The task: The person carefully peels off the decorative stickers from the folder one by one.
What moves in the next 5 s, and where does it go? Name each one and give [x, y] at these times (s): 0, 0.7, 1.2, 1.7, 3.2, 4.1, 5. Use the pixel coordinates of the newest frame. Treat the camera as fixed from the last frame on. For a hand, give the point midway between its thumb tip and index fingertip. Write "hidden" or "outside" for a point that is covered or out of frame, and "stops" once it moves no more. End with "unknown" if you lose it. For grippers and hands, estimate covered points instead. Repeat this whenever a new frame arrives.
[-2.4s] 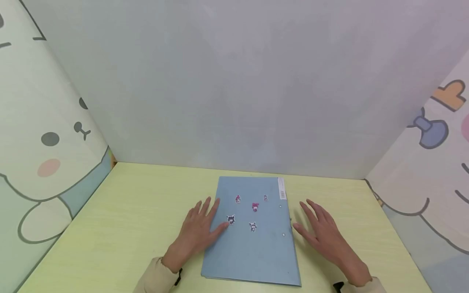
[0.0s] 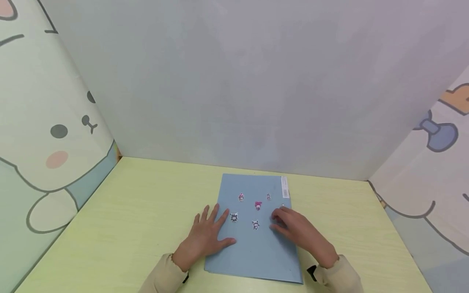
white and purple cartoon sticker: [256, 225] [256, 225] [256, 225] [256, 225] [256, 225] [260, 223] [268, 222]
right hand: [274, 227] [266, 227] [262, 226] [259, 227] [258, 224] [263, 224] [271, 224]

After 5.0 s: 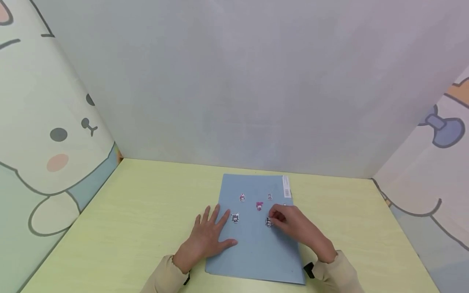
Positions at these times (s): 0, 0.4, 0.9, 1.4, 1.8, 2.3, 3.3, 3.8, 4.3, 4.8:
white and purple cartoon sticker: [269, 222] [272, 221] [281, 216] [290, 213] [299, 212] [305, 211] [316, 213] stops
right hand: [272, 224] [276, 223] [285, 218] [293, 215] [301, 212] [308, 212] [320, 214] stops

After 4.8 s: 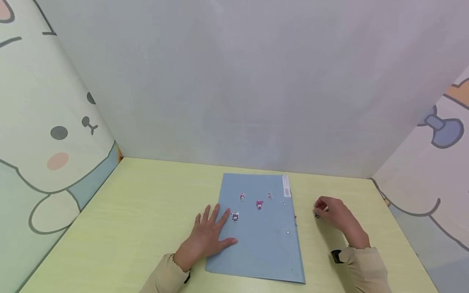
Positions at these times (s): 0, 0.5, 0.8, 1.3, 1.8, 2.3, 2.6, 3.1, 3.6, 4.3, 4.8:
right hand: [318, 213] [310, 212] [304, 211] [297, 209] [289, 207] [280, 208] [276, 209] [271, 210] [264, 214] [257, 216] [252, 217]

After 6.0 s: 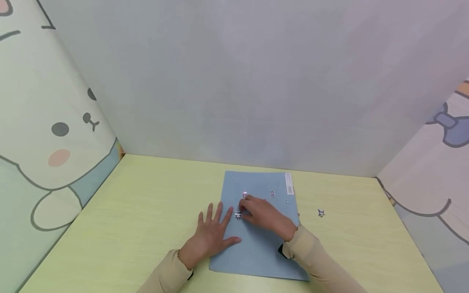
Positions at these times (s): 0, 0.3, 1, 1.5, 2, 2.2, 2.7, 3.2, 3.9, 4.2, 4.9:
dark purple cartoon sticker: [238, 215] [238, 216] [243, 213] [251, 210] [256, 210] [259, 211] [266, 213] [275, 211] [288, 210] [294, 212] [305, 211]
right hand: [241, 217] [241, 216] [248, 217] [254, 213] [260, 214] [262, 214] [270, 214] [280, 213] [292, 212] [298, 213] [310, 213]

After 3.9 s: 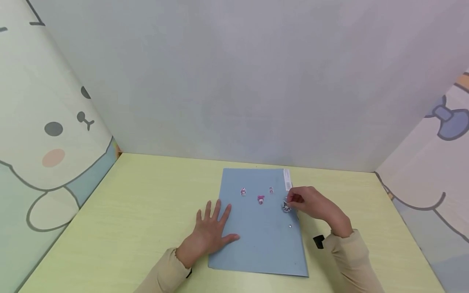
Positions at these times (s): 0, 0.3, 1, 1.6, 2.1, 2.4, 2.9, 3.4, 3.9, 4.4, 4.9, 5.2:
dark purple cartoon sticker: [286, 207] [292, 208] [303, 208] [308, 203] [304, 203] stops
right hand: [290, 208] [296, 209] [308, 209] [313, 205] [311, 205] [310, 205] [307, 201] [299, 194] [289, 192] [281, 192] [275, 195] [272, 197]

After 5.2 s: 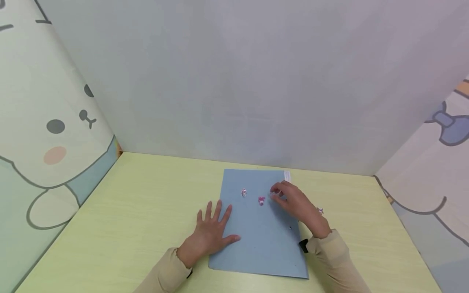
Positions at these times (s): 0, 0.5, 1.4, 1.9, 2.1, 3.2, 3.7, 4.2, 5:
bright pink cartoon sticker: [262, 200] [262, 200] [261, 201] [261, 201] [261, 201] [262, 201] [267, 200] [272, 199] [281, 197]
right hand: [273, 198] [267, 203] [265, 204] [263, 204] [263, 202] [266, 202] [271, 200] [276, 200] [286, 197]

